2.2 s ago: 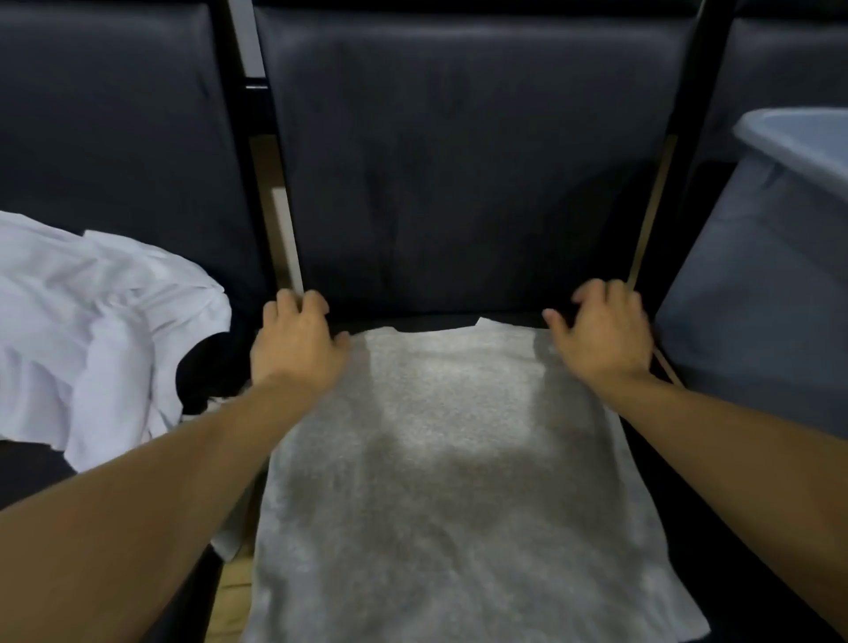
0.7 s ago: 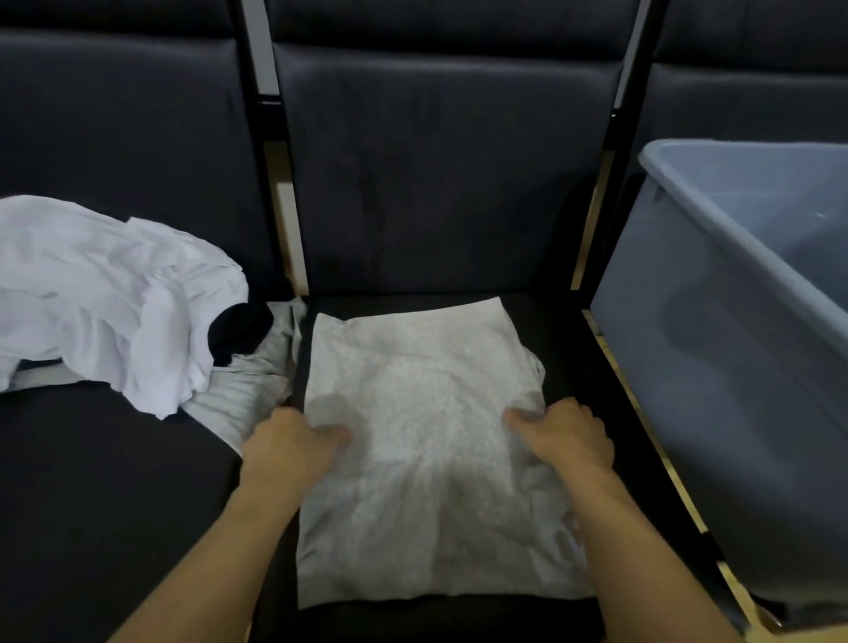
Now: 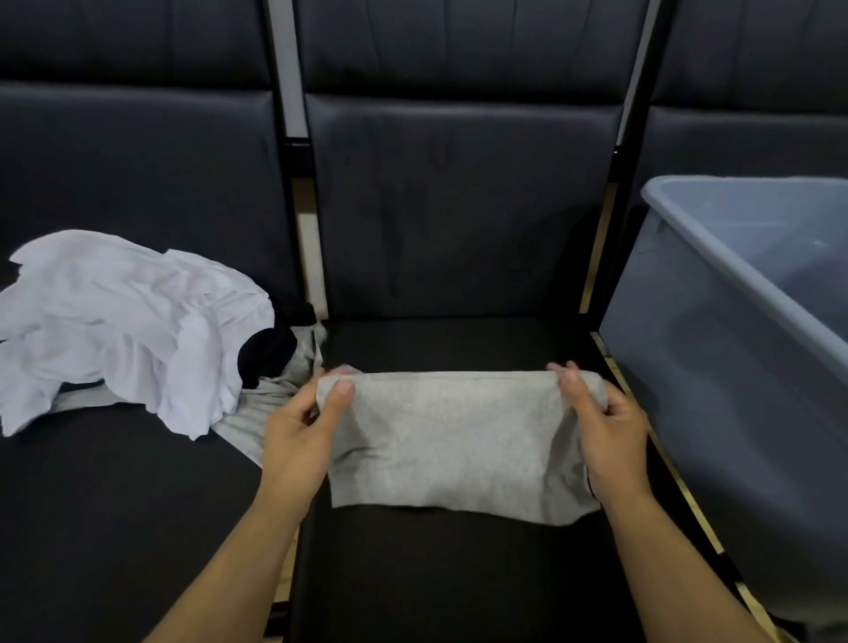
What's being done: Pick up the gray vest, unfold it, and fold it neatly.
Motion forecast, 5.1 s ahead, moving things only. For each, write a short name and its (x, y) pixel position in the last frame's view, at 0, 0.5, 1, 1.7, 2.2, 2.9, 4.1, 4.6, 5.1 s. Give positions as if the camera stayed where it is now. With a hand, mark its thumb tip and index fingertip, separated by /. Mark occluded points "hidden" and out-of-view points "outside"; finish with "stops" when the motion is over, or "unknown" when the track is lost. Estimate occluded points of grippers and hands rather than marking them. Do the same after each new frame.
gray vest: (457, 444) (455, 459) (447, 475) (428, 491) (433, 490) (431, 419) (426, 486) (420, 487) (561, 292)
left hand: (350, 381)/(361, 377) (344, 370)/(344, 354) (375, 422)/(355, 406) (359, 425)/(361, 400) (408, 457)/(381, 467) (393, 372)/(391, 366) (413, 445)/(403, 405) (395, 463)/(368, 478) (547, 272)/(518, 266)
right hand: (562, 375)/(556, 371) (534, 382)/(550, 353) (513, 405)/(526, 379) (476, 442)/(486, 453) (448, 441)/(477, 474) (460, 407)/(487, 359) (435, 457)/(438, 419) (440, 459)/(473, 464) (590, 267)/(611, 280)

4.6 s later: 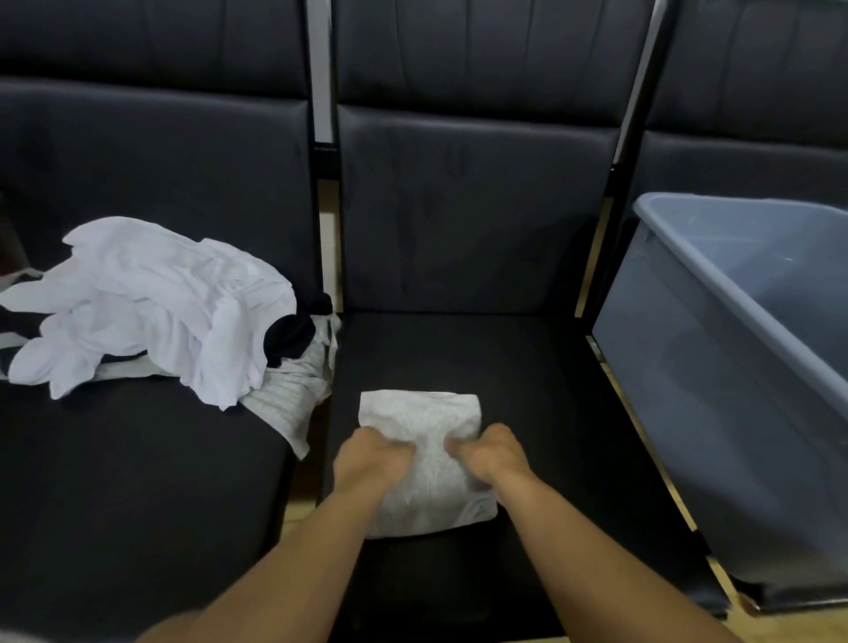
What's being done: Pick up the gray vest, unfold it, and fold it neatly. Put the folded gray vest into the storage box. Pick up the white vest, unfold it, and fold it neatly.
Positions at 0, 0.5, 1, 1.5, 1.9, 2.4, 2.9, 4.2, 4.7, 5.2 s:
gray vest: (427, 461) (558, 287) (823, 232) (749, 309) stops
white vest: (179, 305) (179, 305) (179, 305) (179, 305) (179, 305) (179, 305) (217, 306) (292, 420) (360, 356) (372, 310)
left hand: (406, 437)/(381, 451) (549, 269)/(524, 264) (803, 214)/(759, 204) (754, 224)/(751, 214) (602, 194)/(609, 188) (191, 332)/(204, 344) (246, 359)/(222, 360) (218, 290)/(245, 307) (113, 117)/(137, 125) outside
right hand: (447, 435)/(475, 443) (585, 267)/(602, 278) outside (784, 238)/(771, 253) (660, 191)/(644, 194) (303, 298)/(292, 310) (280, 356)/(273, 371) (291, 322)/(291, 340) (536, 169)/(525, 176) outside

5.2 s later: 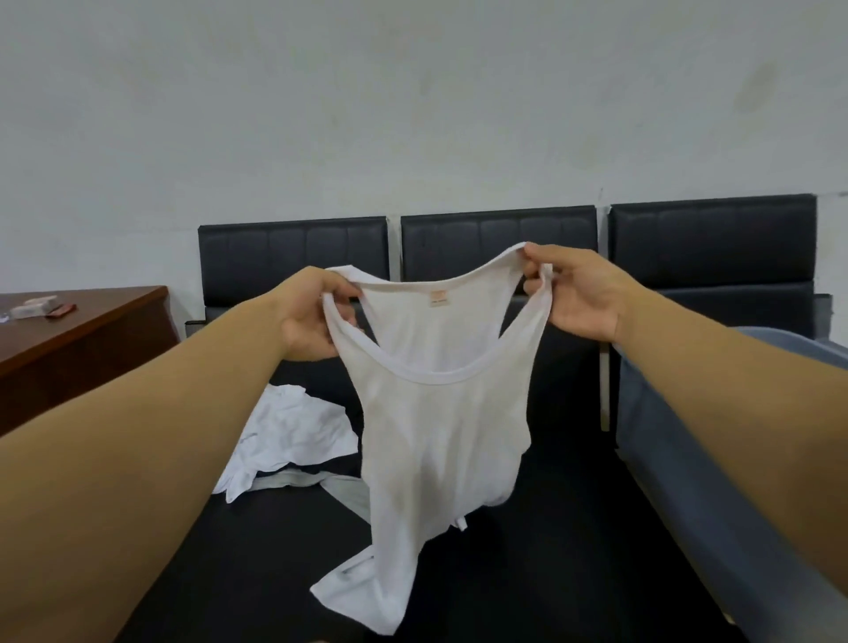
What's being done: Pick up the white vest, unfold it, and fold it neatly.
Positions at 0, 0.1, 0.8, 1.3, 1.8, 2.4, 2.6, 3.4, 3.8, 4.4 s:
white vest: (435, 427) (437, 423) (451, 350) (527, 276) (519, 412) (496, 530) (497, 537) (499, 561) (504, 563) (511, 574)
left hand: (357, 301)/(360, 295) (363, 301)/(374, 299) (378, 164)/(362, 100) (449, 36)/outside (482, 227)/(441, 163) (459, 412)/(447, 385) (454, 412)/(449, 391) (456, 569)/(434, 550) (460, 619)/(440, 628) outside
right hand: (521, 254)/(512, 258) (528, 244)/(517, 244) (580, 118)/(579, 98) outside (573, 230)/(590, 149) (516, 415)/(519, 379) (509, 412)/(513, 386) (572, 570)/(577, 571) (582, 639)/outside (628, 624)/(637, 641)

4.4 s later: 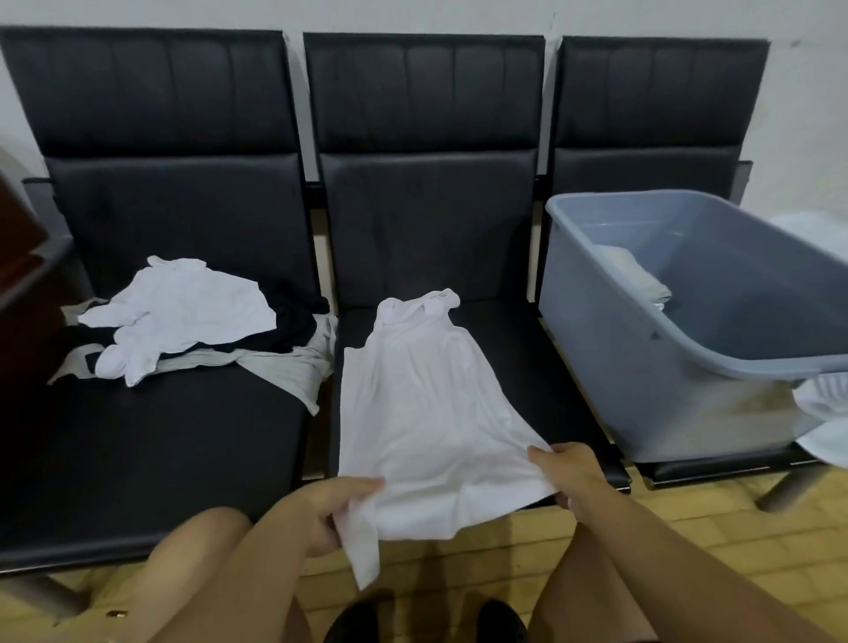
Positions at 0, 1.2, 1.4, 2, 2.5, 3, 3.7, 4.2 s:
white vest: (431, 424) (436, 443) (432, 443) (433, 408) (438, 405) stops
left hand: (390, 497)/(384, 502) (352, 464)/(356, 462) (336, 423)/(339, 440) (311, 380)/(317, 369) (342, 340)/(344, 332) (359, 349)/(341, 338) (433, 432)/(420, 402) (391, 420)/(428, 388)
right hand: (529, 452)/(534, 463) (609, 409)/(591, 444) (628, 408)/(605, 442) (620, 357)/(588, 357) (519, 313)/(500, 313) (485, 317)/(488, 307) (455, 364)/(464, 344) (460, 397)/(498, 394)

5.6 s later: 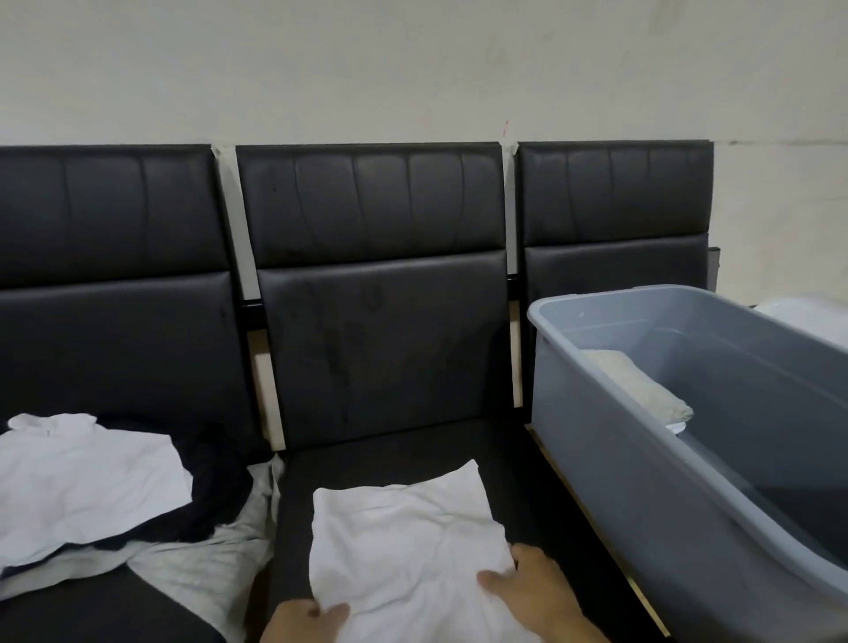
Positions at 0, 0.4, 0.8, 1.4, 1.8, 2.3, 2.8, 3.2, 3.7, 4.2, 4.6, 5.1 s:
white vest: (413, 570) (415, 605) (409, 591) outside outside outside outside (418, 641) (408, 587) (411, 626) outside outside
left hand: (366, 591)/(310, 596) (326, 582)/(328, 595) (305, 537)/(311, 526) (293, 554)/(285, 534) (347, 592)/(354, 580) outside/(372, 622) (360, 596)/(311, 594) (377, 622)/(363, 634) (359, 543)/(358, 530) (356, 564)/(344, 543) (424, 616)/(404, 564) (417, 634)/(406, 581)
right hand: (474, 576)/(495, 567) (494, 562)/(501, 529) (492, 517)/(491, 501) (470, 548)/(482, 485) (485, 558)/(483, 529) (442, 636)/(437, 598) (468, 590)/(486, 607) (448, 635)/(477, 642) (450, 539)/(447, 530) (441, 559)/(462, 526) (429, 604)/(414, 565) (455, 589)/(490, 555)

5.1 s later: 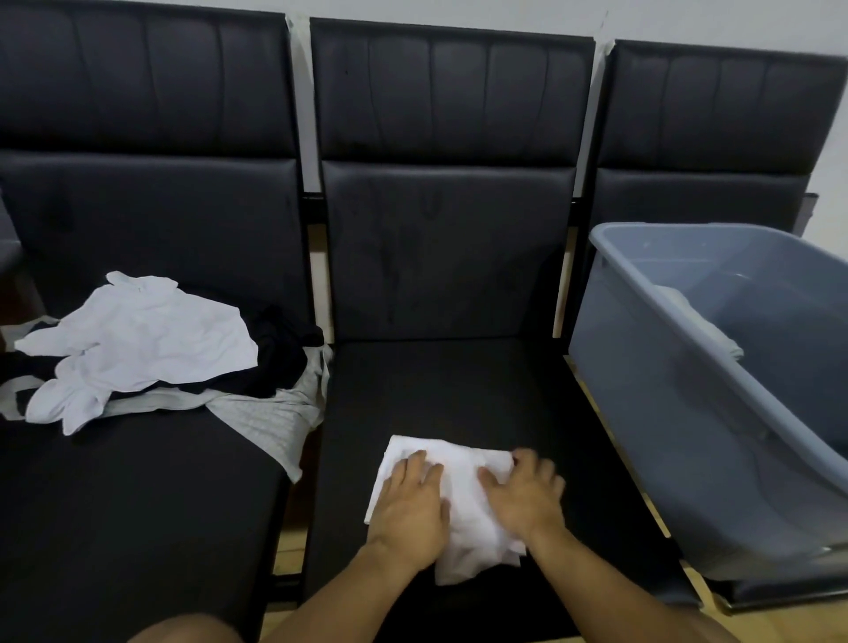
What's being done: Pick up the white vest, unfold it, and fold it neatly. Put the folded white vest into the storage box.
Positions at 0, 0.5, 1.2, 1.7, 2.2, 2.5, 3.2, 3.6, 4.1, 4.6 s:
white vest: (453, 504) (447, 499) (564, 323) (767, 222) (684, 324) (680, 336) (708, 303) hidden hidden hidden
white vest: (138, 342) (138, 342) (138, 342) (138, 342) (138, 342) (138, 342) (138, 342) (138, 342) (141, 339) (181, 359)
left hand: (447, 492)/(440, 454) (446, 421)/(459, 464) (533, 318)/(543, 301) (712, 210)/(680, 204) (672, 303)/(646, 301) (696, 300)/(676, 296) (411, 319)/(426, 327) (264, 368)/(274, 378) (243, 357)/(238, 360) (364, 378)/(369, 383)
right hand: (481, 467)/(515, 448) (443, 472)/(458, 467) (575, 291)/(555, 312) (776, 205)/(768, 211) (679, 306)/(694, 305) (680, 331)/(669, 319) (472, 313)/(464, 310) (336, 388)/(328, 385) (322, 402)/(316, 400) (357, 367)/(346, 388)

